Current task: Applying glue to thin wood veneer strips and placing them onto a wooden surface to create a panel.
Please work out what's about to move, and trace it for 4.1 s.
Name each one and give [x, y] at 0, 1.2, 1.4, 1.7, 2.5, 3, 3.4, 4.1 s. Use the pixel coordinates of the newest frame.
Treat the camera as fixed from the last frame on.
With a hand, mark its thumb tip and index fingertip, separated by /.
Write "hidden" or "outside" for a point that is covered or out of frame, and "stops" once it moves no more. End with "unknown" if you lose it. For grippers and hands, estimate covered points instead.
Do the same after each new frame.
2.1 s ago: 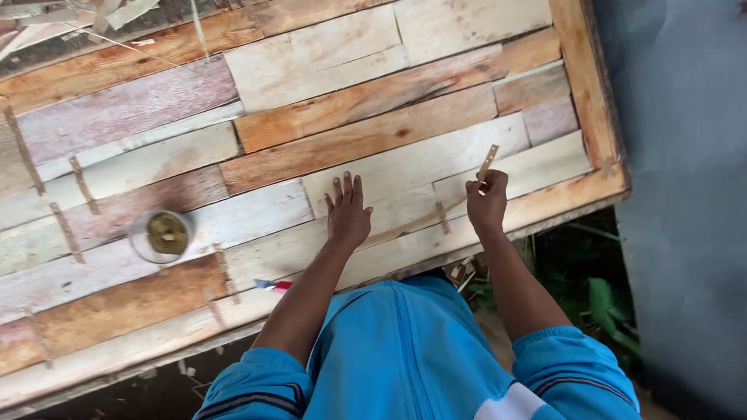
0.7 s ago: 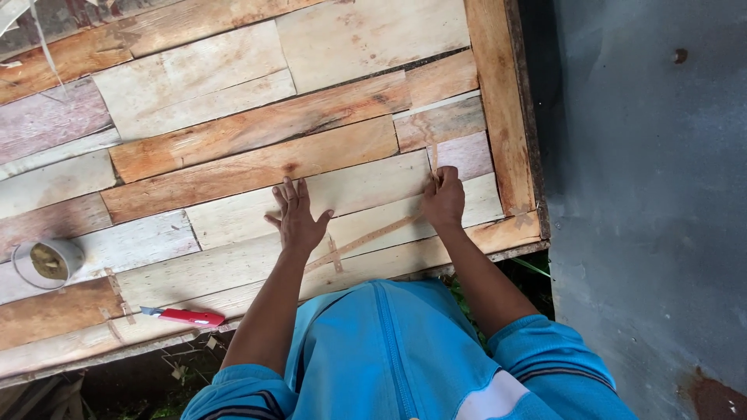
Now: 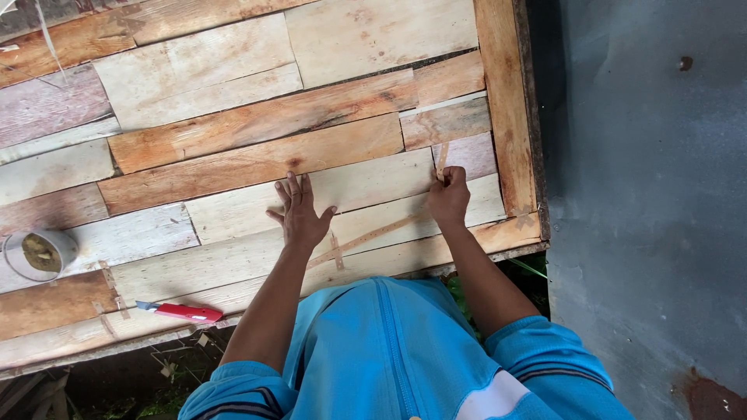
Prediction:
long brown perforated paper tape strip: [441, 167] [470, 163] [464, 163] [457, 161] [471, 154] [469, 151] [468, 153] [274, 225]
left hand: [334, 209]/[305, 174] [345, 212]/[314, 173] [378, 213]/[360, 171] [382, 214]/[369, 174] [380, 216]/[368, 174] [380, 215]/[368, 175] [383, 207]/[376, 194] [245, 347]/[269, 307]
right hand: [438, 182]/[443, 172] [459, 170]/[473, 166] [455, 173]/[469, 164] [449, 175]/[462, 163] [449, 175]/[478, 156] [449, 174]/[475, 155] [444, 172]/[471, 163] [263, 228]/[275, 221]

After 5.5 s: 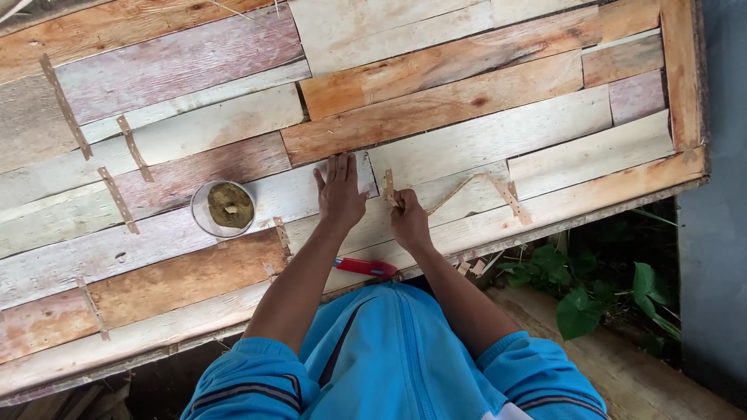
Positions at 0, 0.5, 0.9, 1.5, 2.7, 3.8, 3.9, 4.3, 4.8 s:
long brown perforated paper tape strip: [391, 194] [389, 193] [390, 194] [389, 192] [387, 191] [391, 187] [388, 182] [357, 207] [334, 232]
left hand: [365, 193]/[352, 156] [365, 193]/[352, 157] [359, 172]/[349, 142] [352, 153]/[348, 127] [370, 156]/[347, 127] [350, 148]/[342, 131] [360, 161]/[354, 142] [356, 195]/[352, 198] [326, 226]/[326, 223]
right hand: [396, 207]/[395, 196] [394, 209]/[391, 198] [395, 208]/[393, 197] [394, 206]/[393, 196] [392, 207]/[391, 198] [396, 200]/[397, 195] [390, 196]/[392, 192] [354, 212]/[356, 205] [325, 237]/[333, 229]

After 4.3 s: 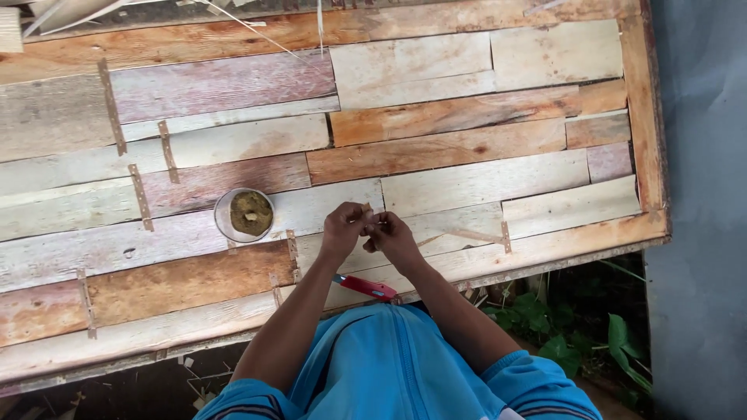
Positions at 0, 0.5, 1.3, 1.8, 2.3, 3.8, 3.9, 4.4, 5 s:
long brown perforated paper tape strip: [371, 222] [347, 243] [324, 248] [316, 234] [337, 192] [329, 180] [328, 180] [315, 177] [245, 222]
left hand: [372, 211]/[367, 214] [342, 235]/[342, 232] [314, 243]/[314, 241] [289, 217]/[288, 212] [289, 181]/[287, 161] [299, 172]/[297, 138] [301, 173]/[298, 139] [289, 149]/[289, 135] [214, 189]/[209, 174]
right hand: [369, 225]/[370, 220] [338, 247]/[344, 242] [321, 259]/[322, 243] [337, 246]/[333, 256] [339, 196]/[329, 201] [328, 186]/[320, 189] [327, 187]/[320, 189] [316, 179]/[306, 184] [257, 238]/[256, 253]

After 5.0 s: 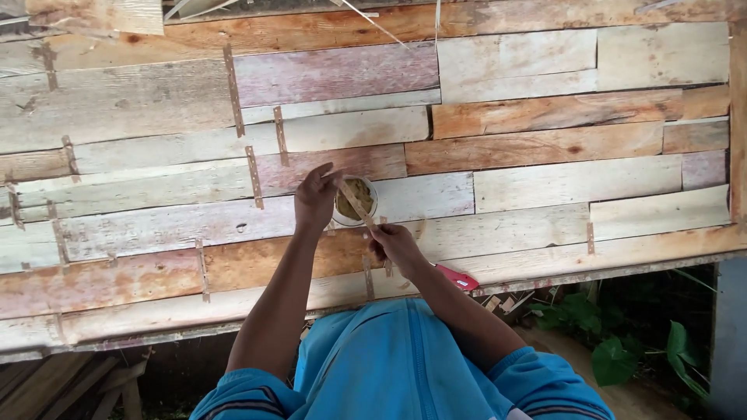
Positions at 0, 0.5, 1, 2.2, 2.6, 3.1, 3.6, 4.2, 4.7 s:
long brown perforated paper tape strip: [362, 211] [360, 208] [357, 197] [417, 168] [414, 171] [410, 169] stops
left hand: [339, 179]/[332, 164] [340, 241]/[366, 211] [351, 239]/[365, 207] [408, 131]/[407, 130] [410, 132]/[409, 131] [407, 132]/[406, 130] [406, 133]/[403, 127] [401, 133]/[398, 129] [399, 132]/[395, 127]
right hand: [370, 227]/[367, 240] [367, 221]/[363, 235] [368, 216]/[365, 235] [422, 186]/[412, 198] [417, 188]/[407, 199] [412, 187]/[403, 199] stops

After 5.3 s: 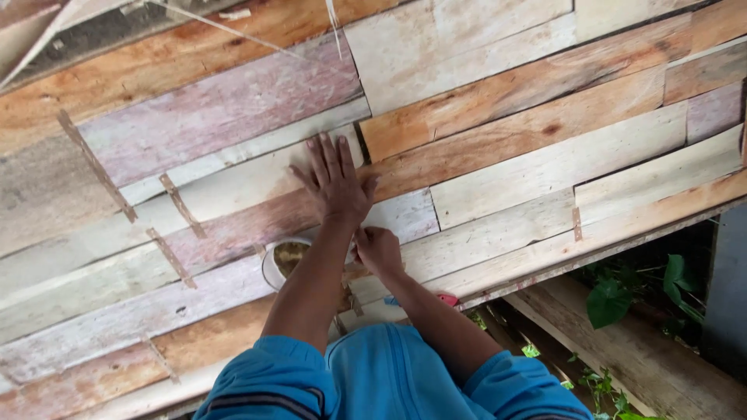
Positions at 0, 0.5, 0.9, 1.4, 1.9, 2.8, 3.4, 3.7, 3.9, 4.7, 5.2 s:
long brown perforated paper tape strip: [355, 237] [360, 239] [369, 228] [409, 230] [390, 225] [340, 262] [287, 272] [285, 266] [319, 259] [353, 226] [356, 225]
left hand: [375, 174]/[341, 136] [375, 172]/[340, 137] [380, 173]/[352, 137] [353, 168]/[334, 137] [358, 209]/[334, 162] [304, 213]/[302, 193] [280, 268]/[247, 235] [275, 260]/[244, 229] [276, 260]/[249, 225] [356, 214]/[325, 161] [353, 214]/[327, 158]
right hand: [356, 229]/[355, 253] [356, 229]/[356, 252] [365, 226]/[367, 242] [412, 232]/[403, 245] [385, 232]/[383, 239] [346, 263]/[345, 275] [284, 269]/[294, 280] [290, 272]/[299, 284] [321, 259]/[323, 271] [355, 226]/[346, 238] [355, 226]/[349, 241]

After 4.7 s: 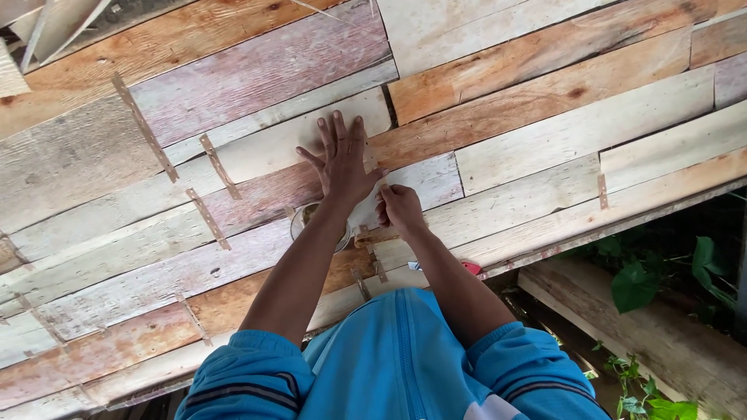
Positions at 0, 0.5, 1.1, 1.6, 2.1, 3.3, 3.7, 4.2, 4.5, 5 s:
long brown perforated paper tape strip: [382, 187] [384, 185] [386, 181] [387, 181] [398, 157] [337, 243] [314, 249] [311, 247] [319, 249] [334, 255]
left hand: [385, 171]/[358, 117] [382, 172]/[359, 114] [386, 178]/[367, 118] [391, 178]/[368, 119] [385, 183]/[368, 120] [316, 230]/[315, 226] [275, 231]/[274, 225] [253, 240]/[203, 231] [328, 292]/[318, 249] [322, 276]/[322, 241]
right hand: [383, 186]/[375, 199] [384, 186]/[378, 200] [382, 181]/[379, 205] [388, 189]/[391, 209] [385, 171]/[398, 162] [353, 252]/[352, 251] [344, 267]/[349, 267] [340, 253]/[344, 269] [342, 253]/[345, 263] [339, 259]/[343, 264]

